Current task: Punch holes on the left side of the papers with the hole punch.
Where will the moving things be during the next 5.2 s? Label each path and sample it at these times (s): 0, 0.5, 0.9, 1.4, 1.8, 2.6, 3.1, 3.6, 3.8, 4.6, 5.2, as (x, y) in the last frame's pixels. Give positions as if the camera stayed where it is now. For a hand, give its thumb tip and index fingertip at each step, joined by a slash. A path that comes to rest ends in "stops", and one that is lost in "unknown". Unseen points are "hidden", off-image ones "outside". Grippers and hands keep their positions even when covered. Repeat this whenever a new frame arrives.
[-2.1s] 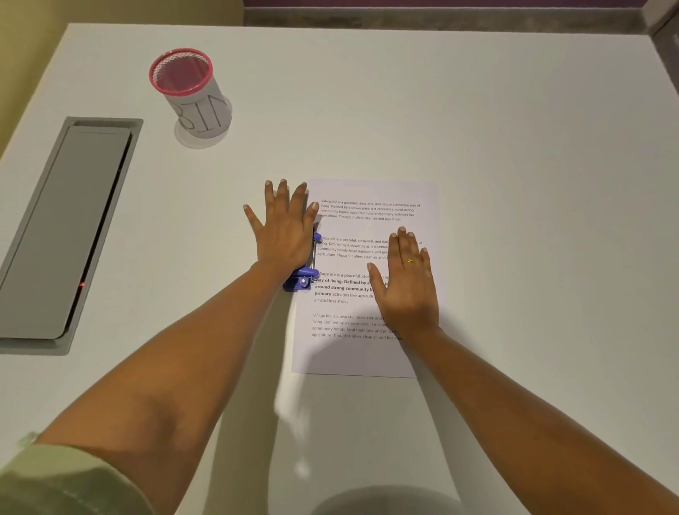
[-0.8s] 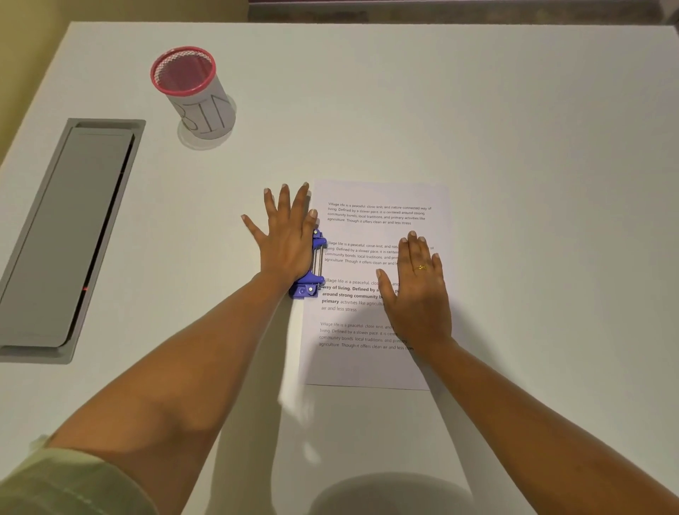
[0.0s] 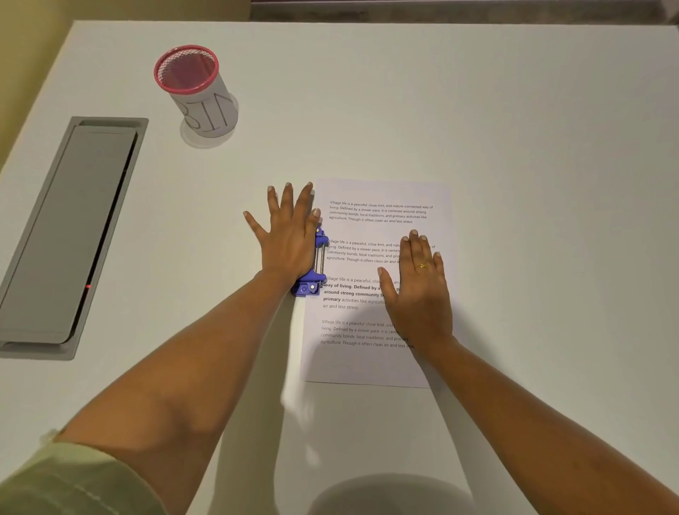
left hand: (309, 210)/(305, 183) (313, 209)/(306, 184) (321, 208)/(310, 191) (301, 227)/(287, 213) (298, 256)/(290, 243) (302, 265)/(294, 255) (301, 264)/(296, 255) (300, 264)/(295, 255) stops
right hand: (388, 270)/(410, 244) (384, 269)/(407, 238) (385, 268)/(407, 236) (384, 264)/(406, 234) (439, 272)/(463, 248) (456, 275)/(461, 276) (447, 261)/(453, 266) (455, 244)/(452, 261) (456, 238)/(451, 259) (435, 248)/(453, 244) (455, 284)/(447, 267)

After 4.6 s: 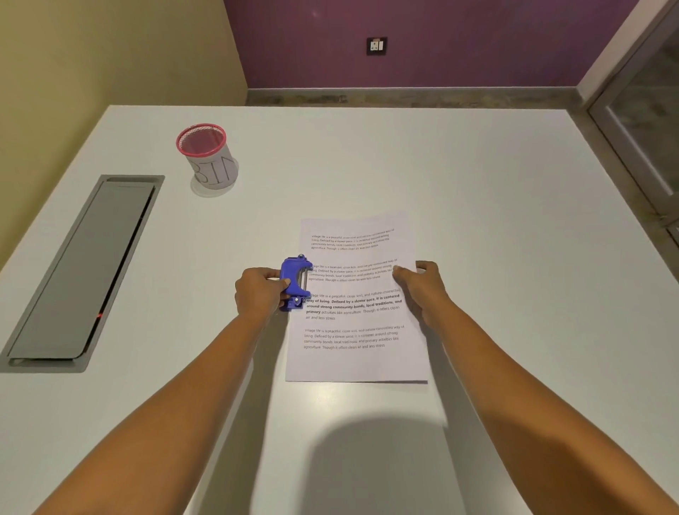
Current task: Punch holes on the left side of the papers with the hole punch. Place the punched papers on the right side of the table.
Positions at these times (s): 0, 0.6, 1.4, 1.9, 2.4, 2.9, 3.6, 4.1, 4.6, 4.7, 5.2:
blue hole punch: (296, 282) (293, 283) (253, 284) stops
printed white papers: (355, 293) (355, 296) (361, 295) (365, 265) (382, 255) (387, 265) (394, 259) (470, 222) (535, 202) (537, 200) (536, 185)
left hand: (286, 282)/(281, 276) (283, 285)/(279, 280) (240, 282)/(234, 281) (298, 270)/(296, 254) (298, 272)/(304, 262) (311, 308)/(318, 294) (336, 305)/(333, 300) (428, 255)/(423, 252) (503, 219)/(497, 218) (507, 213)/(499, 211) (504, 197)/(503, 198)
right hand: (394, 267)/(410, 266) (413, 297)/(407, 285) (420, 293)/(412, 278) (432, 267)/(430, 254) (462, 275)/(467, 269) (451, 308)/(446, 296) (478, 308)/(469, 303) (549, 250)/(542, 243) (605, 217)/(604, 210) (606, 213)/(605, 206) (598, 201)/(597, 196)

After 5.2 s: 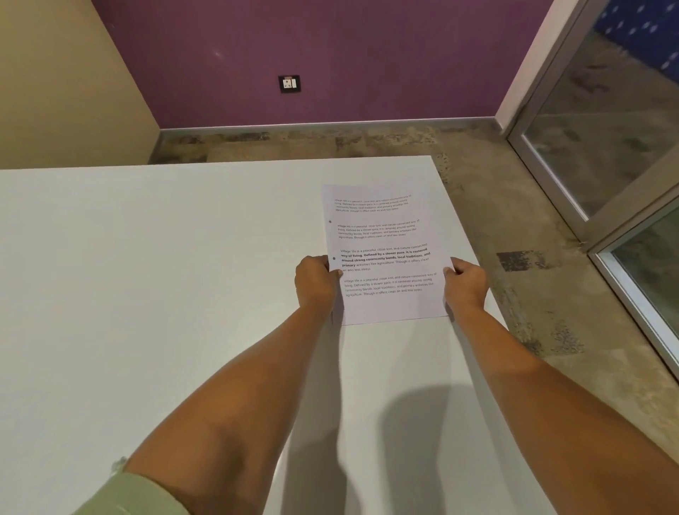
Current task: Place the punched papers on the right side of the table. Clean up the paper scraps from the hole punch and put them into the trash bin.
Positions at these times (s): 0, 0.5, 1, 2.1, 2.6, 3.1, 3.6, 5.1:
left hand: (337, 273)/(337, 273) (339, 276)/(322, 284) (295, 384)/(283, 371) outside outside outside outside outside
right hand: (449, 270)/(453, 261) (456, 280)/(461, 273) (409, 379)/(434, 349) outside/(64, 504) outside/(34, 490) outside/(29, 481) outside outside

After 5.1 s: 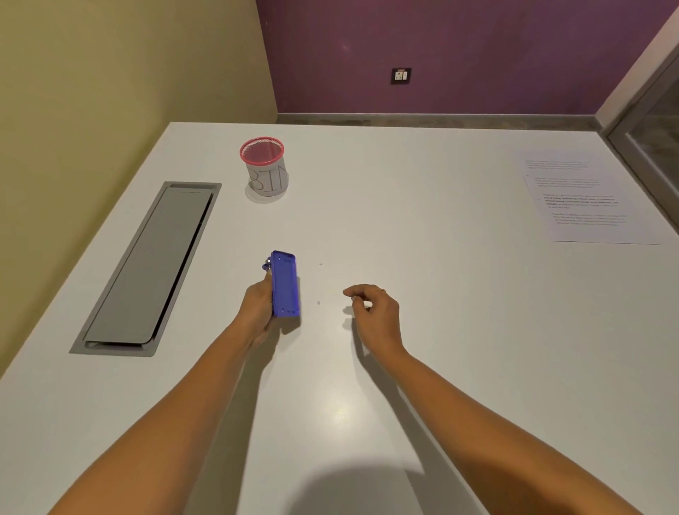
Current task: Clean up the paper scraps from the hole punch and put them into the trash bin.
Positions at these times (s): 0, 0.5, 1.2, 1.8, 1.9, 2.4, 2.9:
blue hole punch: (282, 285) (226, 265) (224, 264) (217, 272) stops
left hand: (275, 270)/(292, 285) (228, 262)/(208, 272) (226, 263)/(200, 264) (289, 273)/(276, 256) (287, 272)/(273, 255) (283, 268)/(269, 253) (281, 266)/(264, 251)
right hand: (360, 298)/(342, 292) (353, 308)/(342, 303) (320, 302)/(318, 305) (335, 269)/(327, 265) (329, 268)/(324, 264) (329, 265)/(321, 270) (284, 181)/(283, 179)

